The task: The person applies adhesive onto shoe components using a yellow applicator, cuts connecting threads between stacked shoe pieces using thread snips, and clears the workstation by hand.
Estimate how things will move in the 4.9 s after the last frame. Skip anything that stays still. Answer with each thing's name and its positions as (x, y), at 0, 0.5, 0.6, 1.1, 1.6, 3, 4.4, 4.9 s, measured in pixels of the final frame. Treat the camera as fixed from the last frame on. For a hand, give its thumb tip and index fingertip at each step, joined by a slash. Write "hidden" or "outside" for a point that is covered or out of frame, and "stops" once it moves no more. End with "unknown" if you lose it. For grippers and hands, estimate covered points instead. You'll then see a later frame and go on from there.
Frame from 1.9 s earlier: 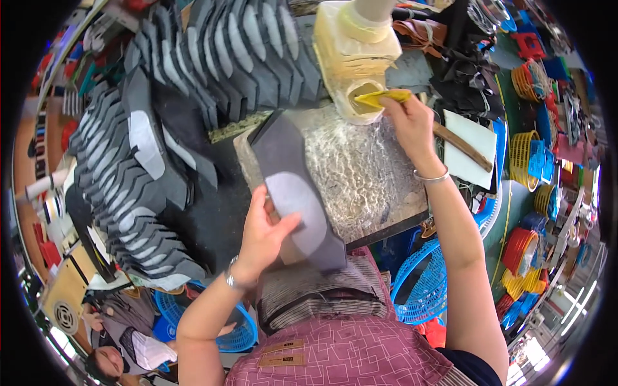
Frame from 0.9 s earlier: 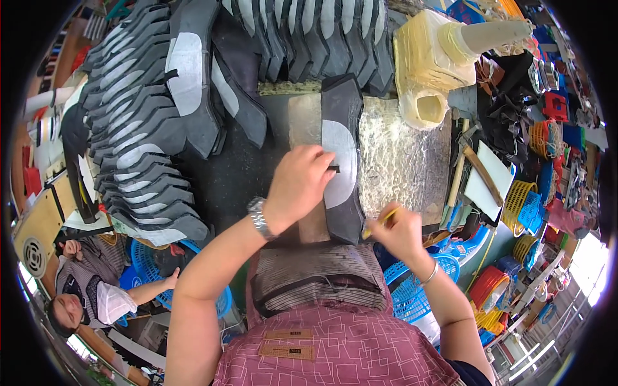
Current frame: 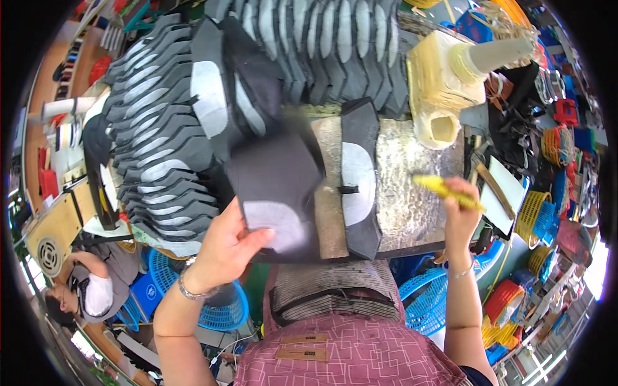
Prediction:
yellow glue brush: (446, 191) (438, 137) (408, 142) (375, 160) (391, 214) (458, 134) (348, 238) (398, 232)
dark gray shoe piece with light patch: (275, 198) (343, 181) (346, 184) (349, 180) (350, 179) (358, 177) stops
dark gray shoe piece with light patch: (210, 96) (210, 96) (210, 96) (210, 96) (210, 96) (334, 183) (333, 181) (341, 179)
dark gray shoe piece with light patch: hidden hidden hidden hidden hidden (208, 103) (208, 103) (224, 103)
left hand: (271, 232)/(272, 195) (337, 168)/(335, 154) (340, 170)/(339, 158) (337, 168)/(329, 156) (339, 161)/(330, 154) (330, 173)/(331, 162) (306, 151)/(334, 163) (211, 84)/(204, 86)
right hand: (442, 195)/(450, 187) (453, 130)/(444, 135) (424, 127)/(413, 130) (380, 149)/(388, 154) (380, 211)/(393, 209) (467, 139)/(467, 135) (340, 243)/(351, 234) (395, 235)/(406, 230)

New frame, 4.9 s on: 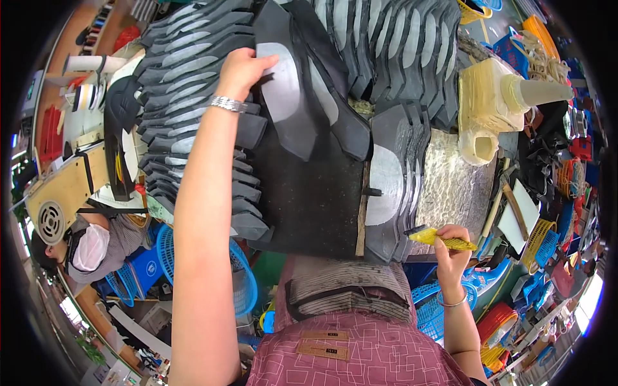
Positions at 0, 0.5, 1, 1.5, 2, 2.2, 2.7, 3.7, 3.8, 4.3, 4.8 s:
yellow glue brush: (436, 238) (335, 173) (437, 160) (450, 239) (506, 159) (458, 159) (425, 199) (401, 235) (417, 233) (348, 254) (505, 175)
dark gray shoe piece with light patch: (328, 92) (303, 84) (402, 146) (363, 192) (371, 181) (377, 182) stops
dark gray shoe piece with light patch: (282, 82) (239, 105) (254, 76) (264, 75) (264, 75) (264, 75) (264, 75) (282, 75) (289, 85) (327, 191) (354, 180)
left hand: (276, 60)/(265, 61) (249, 126)/(249, 117) (211, 56)/(207, 47) (349, 172)/(351, 157) (364, 156)/(362, 147) (368, 158)/(361, 145) (370, 158)/(365, 145) (254, 59)/(251, 61) (266, 67)/(275, 62) (304, 183)/(321, 151) (343, 166)/(345, 149)
right hand: (434, 241)/(444, 237) (339, 186)/(357, 162) (407, 159)/(416, 164) (435, 237)/(436, 213) (515, 160)/(509, 160) (477, 153)/(467, 152) (408, 199)/(428, 193) (384, 241)/(404, 231) (387, 239)/(410, 220) (321, 269)/(327, 272) (509, 179)/(508, 174)

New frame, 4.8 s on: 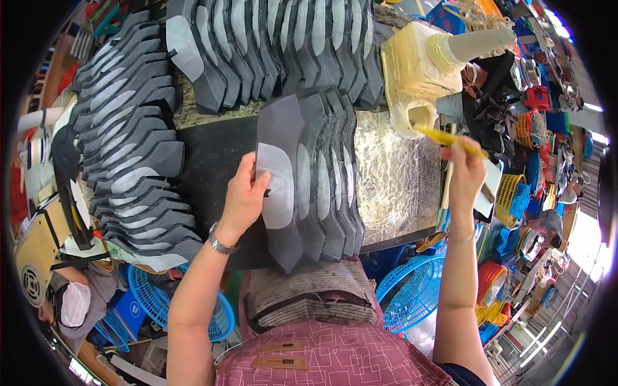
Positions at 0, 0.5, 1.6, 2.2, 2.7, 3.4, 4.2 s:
yellow glue brush: (448, 140) (331, 146) (315, 225) (284, 186) (387, 189) (441, 115) (441, 115)
dark gray shoe piece with light patch: hidden hidden hidden hidden hidden (429, 294) (443, 280)
left hand: (266, 173)/(265, 156) (275, 172)/(269, 156) (282, 171)/(275, 158) (229, 146)/(286, 158) (221, 144)/(269, 158) (221, 204)/(203, 161) (450, 279)/(443, 276)
right hand: (453, 144)/(451, 139) (330, 134)/(335, 134) (304, 232)/(320, 225) (273, 182)/(292, 175) (379, 198)/(392, 186) (420, 249)/(438, 249) (426, 313)/(436, 306)

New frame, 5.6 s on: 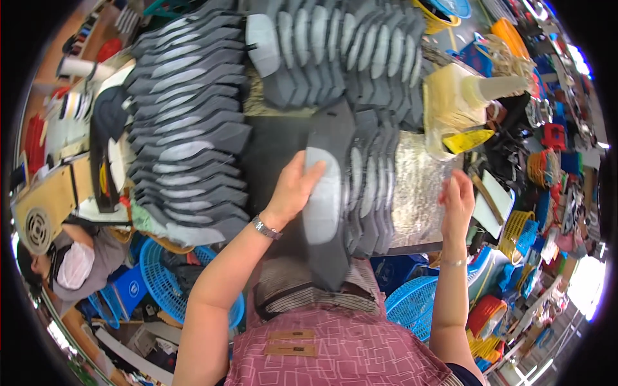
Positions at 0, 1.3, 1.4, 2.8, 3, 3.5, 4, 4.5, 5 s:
yellow glue brush: (466, 141) (370, 123) (354, 182) (345, 251) (344, 243) (428, 174) (464, 137) (466, 142) hidden
cream glue dispenser with cone top: (455, 102) (455, 102) (455, 102) (455, 102) (455, 102) (455, 102) (455, 102) (462, 113) (453, 107)
dark gray shoe piece with light patch: (325, 195) (321, 180) (319, 180) (318, 182) (321, 182) (313, 188) stops
left hand: (315, 163)/(319, 160) (322, 160)/(309, 160) (320, 160)/(309, 158) (312, 157)/(317, 158) (312, 157)/(317, 159) (273, 152)/(275, 144) (327, 133)/(329, 146) (443, 115)/(467, 72) (456, 93)/(457, 70)
right hand: (451, 178)/(450, 173) (363, 128)/(376, 129) (351, 181)/(364, 176) (334, 251)/(347, 243) (335, 244)/(351, 239) (430, 181)/(430, 172) (461, 136)/(469, 134) (494, 115)/(493, 112) (459, 180)/(478, 171)

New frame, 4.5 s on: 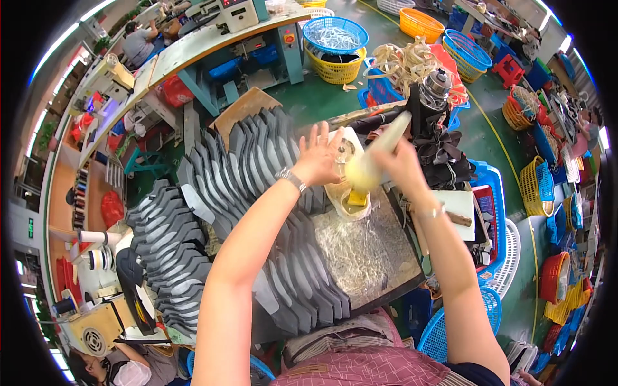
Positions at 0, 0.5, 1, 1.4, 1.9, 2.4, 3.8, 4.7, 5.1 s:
cream glue dispenser with cone top: (351, 169) (344, 168) (350, 153) (353, 145) stops
dark metal thread snips: hidden hidden hidden hidden hidden (261, 289) (152, 266) (162, 180) (153, 176)
thin white tape strand: hidden hidden hidden hidden hidden hidden (124, 271) (154, 195) (150, 194)
left hand: (340, 181)/(337, 128) (335, 157)/(336, 130) (330, 137)/(334, 139) (329, 170)/(327, 166) (166, 293)/(169, 289) (126, 261)/(123, 259) (145, 284)/(146, 286) (143, 205)/(141, 209) (143, 203)/(140, 206)
right hand: (369, 152)/(374, 145) (384, 225)/(399, 205) (426, 256)/(426, 250) (420, 224)/(420, 223) (420, 225)/(422, 221) (266, 287)/(269, 285) (153, 279)/(155, 274) (166, 183)/(171, 180) (154, 177)/(156, 171)

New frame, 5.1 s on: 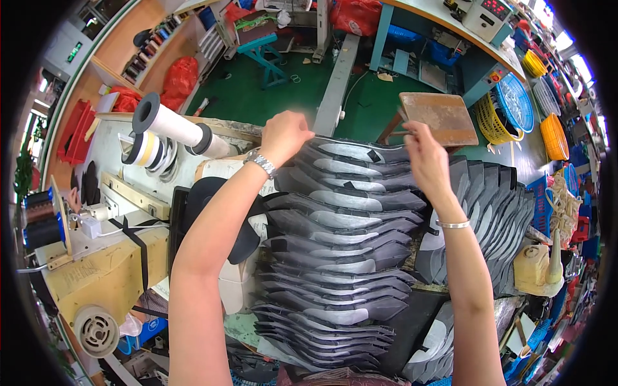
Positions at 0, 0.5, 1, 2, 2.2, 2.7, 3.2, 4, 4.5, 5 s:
dark metal thread snips: (401, 133) (317, 133) (372, 125) (423, 200) (413, 175) (392, 162) (317, 146) (417, 180) (395, 173) (323, 164)
thin white tape strand: (355, 143) (304, 132) (339, 144) (352, 230) (350, 178) (344, 160) (299, 142) (361, 188) (357, 177) (312, 162)
left hand: (311, 134)/(300, 134) (294, 129)/(285, 134) (316, 143)/(310, 141) (307, 230)/(308, 230) (301, 170)/(300, 170) (301, 148)/(290, 146) (291, 143)/(281, 143) (315, 187)/(312, 188) (314, 166)/(305, 162) (307, 166)/(290, 163)
right hand: (404, 139)/(411, 132) (318, 141)/(331, 130) (354, 143)/(356, 150) (400, 214)/(400, 220) (397, 183)/(399, 187) (391, 167)/(405, 168) (323, 155)/(336, 146) (399, 187)/(402, 191) (400, 181)/(410, 178) (331, 174)/(341, 162)

